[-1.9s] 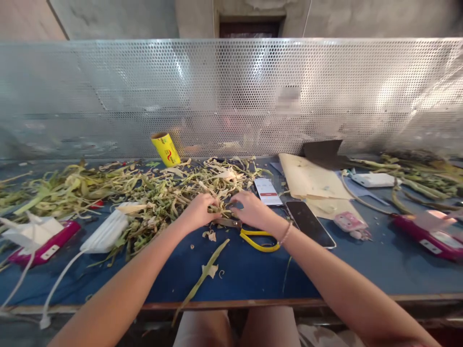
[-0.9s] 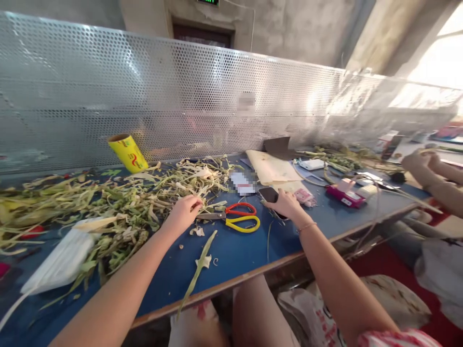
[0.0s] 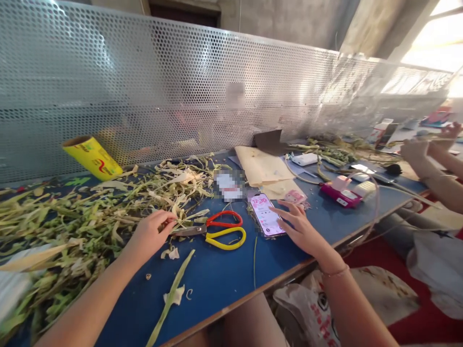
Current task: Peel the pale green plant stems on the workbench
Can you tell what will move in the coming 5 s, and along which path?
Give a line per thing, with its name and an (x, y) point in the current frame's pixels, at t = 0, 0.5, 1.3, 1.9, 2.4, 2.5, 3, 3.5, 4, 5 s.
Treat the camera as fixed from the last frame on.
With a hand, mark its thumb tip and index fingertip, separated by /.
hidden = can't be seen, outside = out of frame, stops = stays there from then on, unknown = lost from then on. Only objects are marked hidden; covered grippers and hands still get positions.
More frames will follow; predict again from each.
small pale green stem piece: (172, 221) (167, 216) (162, 212) (174, 208) (172, 211) (170, 209) (170, 212) (177, 214) stops
left hand: (176, 222)/(176, 222) (171, 216)/(169, 213) (159, 212)/(155, 212) (173, 215)/(166, 211) (169, 219)/(169, 210) (170, 216)/(169, 208) (171, 214)/(167, 212) (177, 224)/(178, 215) (172, 216)/(174, 214) (175, 215)/(171, 215)
right hand: (277, 219)/(267, 209) (268, 208)/(252, 200) (177, 211)/(175, 201) (179, 203)/(180, 203) (177, 203)/(178, 207) (175, 205)/(175, 208) (174, 210)/(174, 211) (179, 210)/(180, 211) (177, 214)/(180, 212) (177, 217)/(179, 215)

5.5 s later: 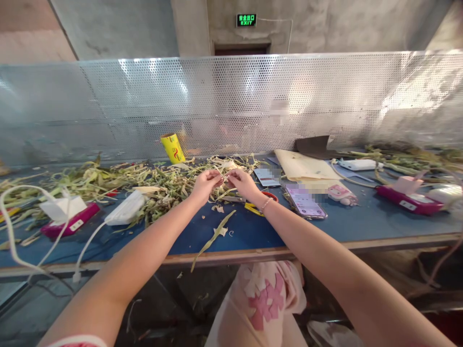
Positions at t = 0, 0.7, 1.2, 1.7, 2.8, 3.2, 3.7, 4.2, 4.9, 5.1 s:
left hand: (225, 175)/(219, 175) (225, 173)/(225, 174) (224, 176)/(222, 175) (224, 176)/(224, 176) (230, 178)/(227, 179) (230, 180)/(227, 180) (227, 177)/(226, 178) stops

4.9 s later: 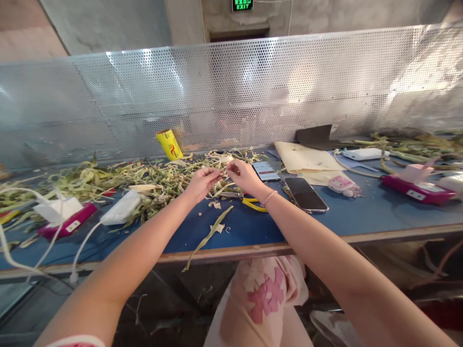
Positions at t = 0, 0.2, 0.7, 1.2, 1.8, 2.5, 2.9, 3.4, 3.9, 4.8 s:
left hand: (221, 172)/(219, 173) (220, 172)/(218, 173) (225, 175)/(222, 175) (229, 181)/(226, 180) (226, 175)/(224, 175) (226, 176)/(224, 175) (223, 172)/(220, 173) stops
right hand: (227, 173)/(226, 172) (226, 174)/(225, 175) (227, 171)/(225, 173) (225, 175)/(222, 177) (227, 173)/(218, 173) (226, 175)/(217, 175) (222, 175)/(226, 174) stops

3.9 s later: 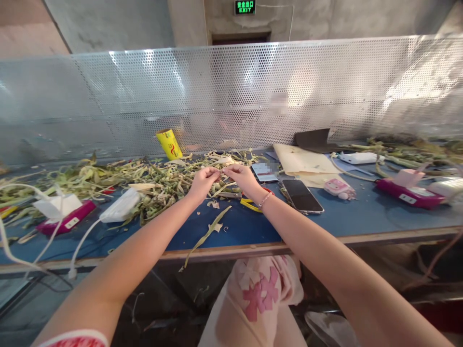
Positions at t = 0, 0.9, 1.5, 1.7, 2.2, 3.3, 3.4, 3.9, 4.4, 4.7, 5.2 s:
right hand: (222, 171)/(222, 173) (222, 173)/(224, 174) (223, 172)/(222, 170) (223, 173)/(221, 171) (222, 174)/(218, 173) (222, 173)/(229, 177) (222, 175)/(227, 180) (226, 175)/(230, 178) (225, 174)/(222, 171) (224, 175)/(217, 174) (222, 174)/(225, 174)

